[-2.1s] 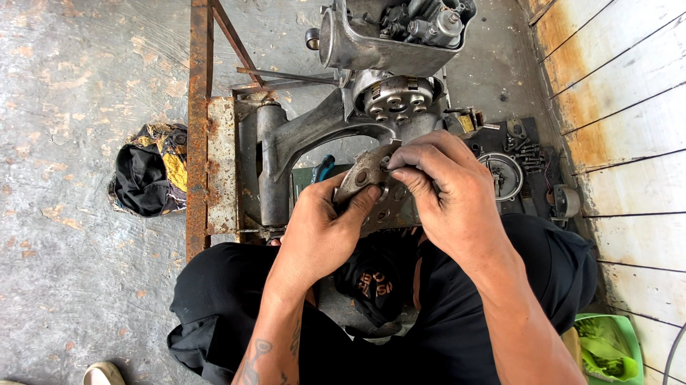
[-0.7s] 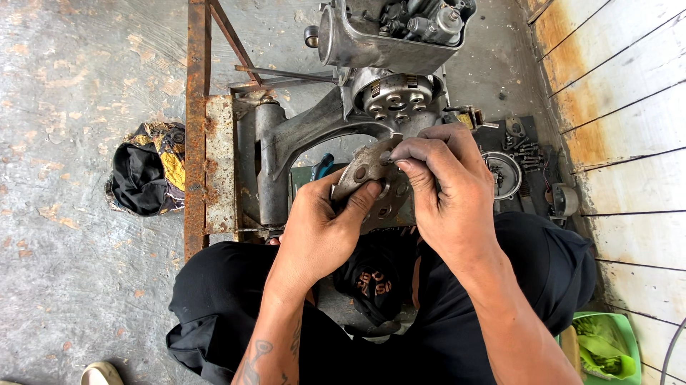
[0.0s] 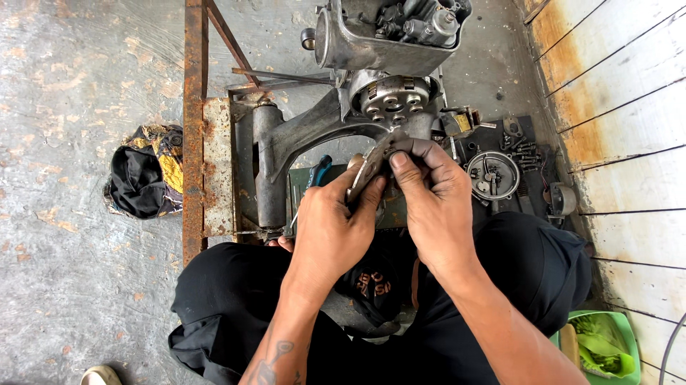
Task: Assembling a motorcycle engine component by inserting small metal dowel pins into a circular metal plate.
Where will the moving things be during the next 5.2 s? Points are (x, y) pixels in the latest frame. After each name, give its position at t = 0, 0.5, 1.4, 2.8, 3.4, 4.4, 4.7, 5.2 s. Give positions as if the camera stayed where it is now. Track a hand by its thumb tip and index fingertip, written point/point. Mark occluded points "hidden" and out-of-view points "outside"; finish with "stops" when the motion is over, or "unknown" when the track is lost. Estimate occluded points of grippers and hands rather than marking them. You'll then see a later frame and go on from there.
round perforated metal clutch plate: (375, 168) (363, 156) (391, 170) (387, 143) (385, 147) (374, 158) (374, 164) (374, 169)
left hand: (376, 176)/(372, 193) (365, 164)/(357, 166) (333, 140)/(379, 169) (369, 159)/(382, 188) (374, 151)/(388, 188) (350, 156)/(366, 166) (359, 158)/(372, 178) (358, 166)/(371, 190)
right hand: (395, 150)/(386, 150) (442, 135)/(434, 131) (415, 146)/(411, 150) (391, 162)/(395, 162) (390, 158)/(392, 159) (380, 165)/(378, 165) (379, 160)/(370, 162) (375, 160)/(368, 163)

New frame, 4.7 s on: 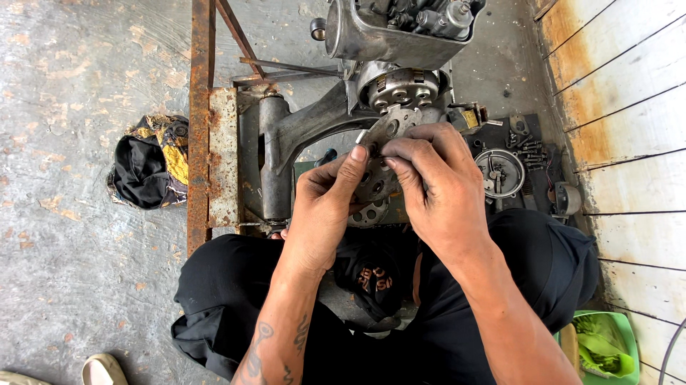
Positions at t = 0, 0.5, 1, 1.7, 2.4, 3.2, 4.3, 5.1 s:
round perforated metal clutch plate: (384, 154) (384, 160) (389, 144) (369, 142) (384, 156) (384, 165) (372, 126) (365, 186)
left hand: (370, 148)/(381, 168) (367, 155)/(380, 181) (370, 144)/(384, 176) (353, 127)/(356, 149) (346, 128)/(380, 141) (377, 134)/(398, 159) (375, 150)/(358, 112) (353, 140)/(373, 156)
right hand: (390, 150)/(381, 151) (387, 149)/(380, 152) (390, 147)/(383, 145) (427, 143)/(424, 144) (431, 139)/(431, 137) (393, 148)/(394, 145) (426, 124)/(421, 123) (384, 153)/(373, 153)

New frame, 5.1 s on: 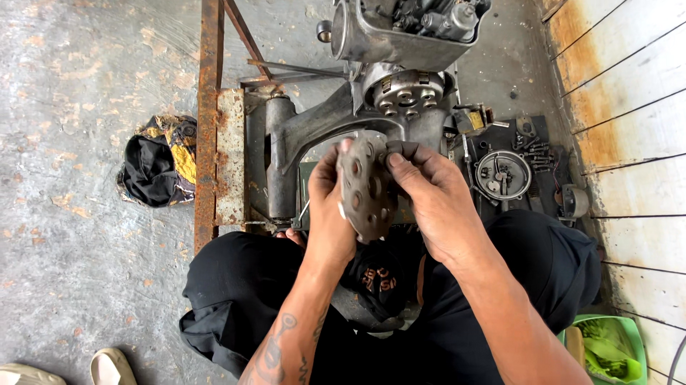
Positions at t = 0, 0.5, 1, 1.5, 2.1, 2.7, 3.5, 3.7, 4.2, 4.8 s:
round perforated metal clutch plate: (368, 186) (347, 177) (361, 171) (352, 168) (351, 153) (350, 159) (363, 164) (366, 169) (365, 174) (364, 178)
small dark metal pin: hidden hidden hidden hidden (371, 169) hidden hidden hidden (360, 177) (364, 182)
left hand: (357, 141)/(376, 157) (333, 134)/(342, 159) (354, 126)/(363, 124) (331, 125)/(355, 128) (319, 124)/(337, 102) (348, 139)/(336, 102) (373, 143)/(358, 105) (356, 139)/(361, 114) (339, 134)/(368, 126) (330, 134)/(375, 132)
right hand: (387, 154)/(376, 154) (368, 172)/(359, 177) (367, 166)/(358, 173) (362, 173)/(357, 182) (377, 170)/(378, 170) (366, 184)/(372, 183) (371, 181)/(376, 184) (370, 181)/(376, 179) (366, 174)/(367, 172) (373, 173)/(372, 173)

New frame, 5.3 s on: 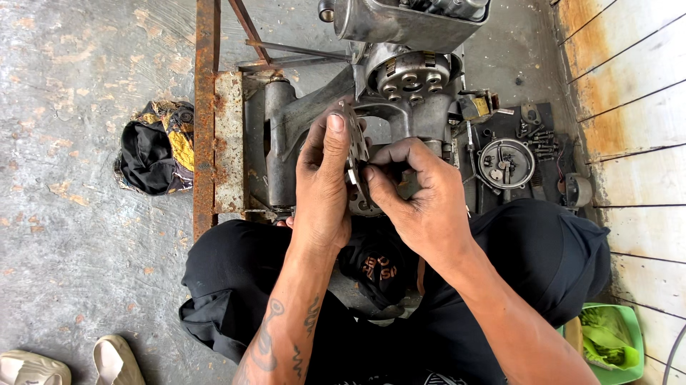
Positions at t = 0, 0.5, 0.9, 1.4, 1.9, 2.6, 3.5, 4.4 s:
round perforated metal clutch plate: (357, 158) (360, 155) (365, 154) (371, 167) (365, 165) (360, 150) (370, 155) (361, 160)
small dark metal pin: (363, 164) (367, 163) (370, 162) (361, 173) (377, 170) hidden (376, 164) (367, 166)
left hand: (347, 113)/(354, 98) (359, 123)/(347, 97) (345, 115)/(361, 103) (334, 117)/(380, 117) (327, 113)/(367, 115) (355, 121)/(351, 91) (354, 118)/(365, 99) (339, 117)/(361, 105)
right hand: (365, 172)/(370, 167) (372, 168)/(379, 170) (372, 159)/(375, 156) (369, 168)/(366, 166) (387, 160)/(379, 165) (374, 170)/(377, 164) (380, 160)/(382, 160) (373, 170)/(373, 164)

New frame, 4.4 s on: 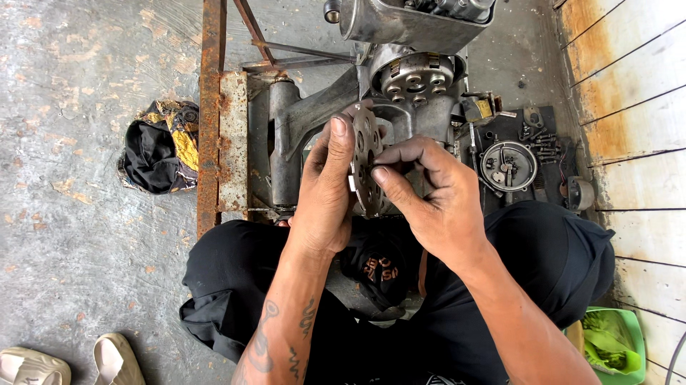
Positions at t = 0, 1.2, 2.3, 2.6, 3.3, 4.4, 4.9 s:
round perforated metal clutch plate: (366, 160) (379, 181) (363, 155) (364, 155) (362, 157) (360, 157) (369, 158)
left hand: (346, 118)/(366, 107) (351, 126)/(407, 149) (334, 118)/(370, 107) (333, 119)/(368, 105) (333, 121)/(367, 108) (344, 124)/(360, 105) (353, 126)/(371, 107)
right hand: (378, 171)/(378, 165) (387, 181)/(369, 189) (377, 173)/(371, 156) (379, 170)/(375, 161) (375, 178)/(373, 169) (372, 178)/(370, 166) (377, 181)/(377, 172)

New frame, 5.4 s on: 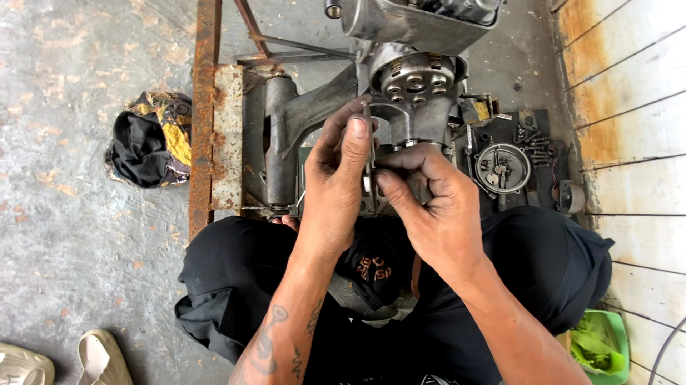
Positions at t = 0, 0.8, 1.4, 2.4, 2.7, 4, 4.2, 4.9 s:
round perforated metal clutch plate: (371, 156) (384, 166) (373, 156) (370, 157) (368, 163) (392, 166) stops
left hand: (358, 124)/(368, 103) (370, 129)/(391, 107) (345, 118)/(380, 98) (344, 118)/(374, 109) (340, 119)/(380, 117) (390, 141)/(396, 106) stops
right hand: (380, 174)/(386, 168) (404, 177)/(407, 188) (386, 177)/(388, 168) (377, 184)/(370, 174) (387, 179)/(368, 181) (403, 163)/(412, 130) (411, 160)/(414, 154) (400, 166)/(409, 172)

